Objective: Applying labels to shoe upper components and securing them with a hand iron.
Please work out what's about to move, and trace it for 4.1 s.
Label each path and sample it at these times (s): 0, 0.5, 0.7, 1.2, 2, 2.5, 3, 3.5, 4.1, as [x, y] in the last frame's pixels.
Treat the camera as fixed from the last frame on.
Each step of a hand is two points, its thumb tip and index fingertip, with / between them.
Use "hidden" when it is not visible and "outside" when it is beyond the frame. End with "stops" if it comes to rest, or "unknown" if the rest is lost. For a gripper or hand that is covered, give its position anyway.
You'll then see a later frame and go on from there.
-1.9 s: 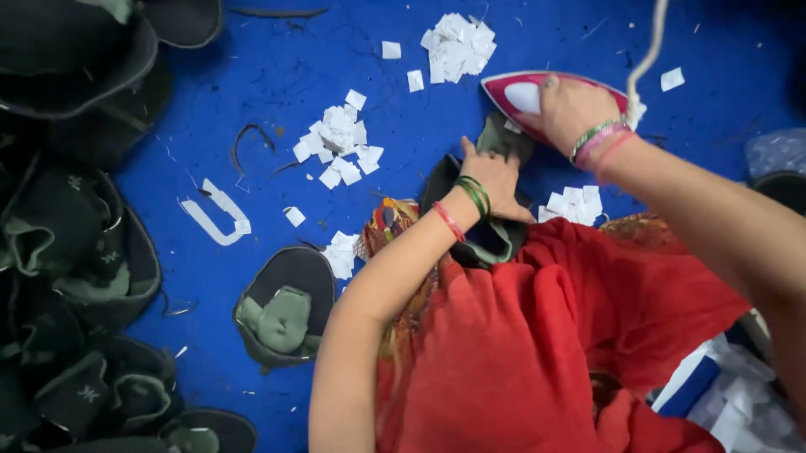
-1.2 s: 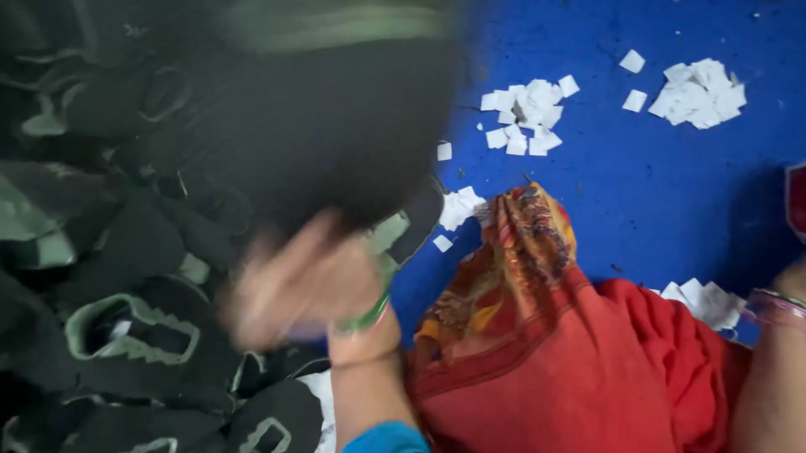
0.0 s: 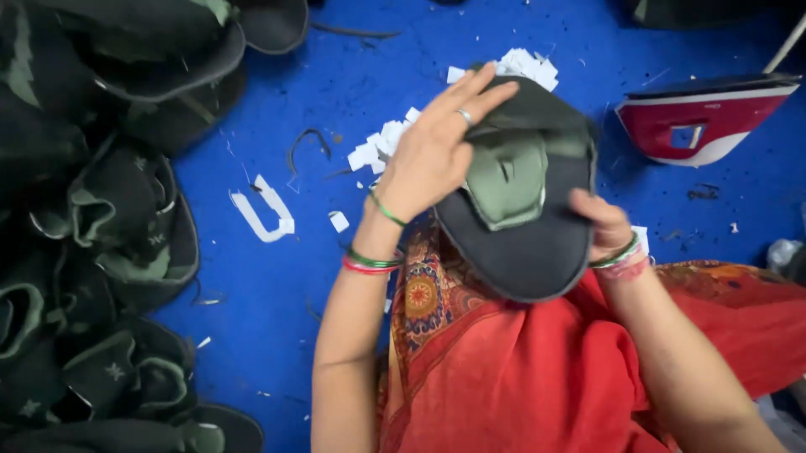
black and green shoe upper: [516, 186] [531, 193] [538, 187] [526, 191] [534, 226] [515, 222] [525, 217] [528, 222] [533, 222]
small white square label: [412, 113] [412, 113] [412, 113] [412, 113] [424, 114] [424, 104] [558, 157] [566, 150] [563, 150]
left hand: [449, 141]/[506, 83] [488, 197]/[483, 160] [518, 224]/[506, 191] [519, 223]/[531, 190] [428, 119]/[421, 113] [415, 111]/[412, 108] [545, 156]/[547, 152] [535, 177]/[548, 153] [527, 181]/[552, 155]
right hand: [589, 191]/[537, 177] [570, 206]/[540, 192] [576, 214]/[548, 201] [580, 201]/[538, 194] [526, 263]/[513, 224] [542, 214]/[556, 195] [532, 212]/[569, 170] [533, 214]/[566, 158] [681, 140]/[717, 129]

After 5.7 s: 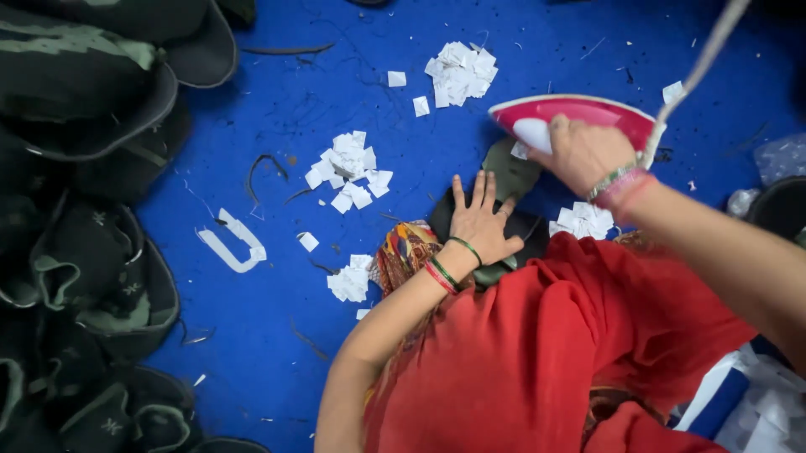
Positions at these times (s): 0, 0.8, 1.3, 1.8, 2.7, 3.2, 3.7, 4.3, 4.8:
red and white hand iron: [573, 126] [581, 90] hidden hidden [609, 111] stops
black and green shoe upper: [494, 211] [486, 228] hidden hidden hidden hidden hidden hidden hidden
black and green shoe upper: [136, 305] [136, 305] [136, 305] [127, 305] [455, 180] [476, 208] [478, 233] [475, 243] [477, 254]
small white square label: [520, 150] [496, 157] hidden hidden hidden hidden hidden hidden hidden
small white square label: hidden hidden hidden hidden hidden hidden hidden [354, 252] [495, 195]
left hand: [518, 240]/[511, 195] [492, 204]/[489, 187] [38, 424]/outside [163, 317]/[144, 320] [341, 198]/[367, 164] [473, 229]/[461, 201] [388, 202]/[385, 189] [354, 251]/[350, 249] [485, 190]/[488, 187]
right hand: [529, 158]/[563, 134] [604, 95]/[611, 86] unknown

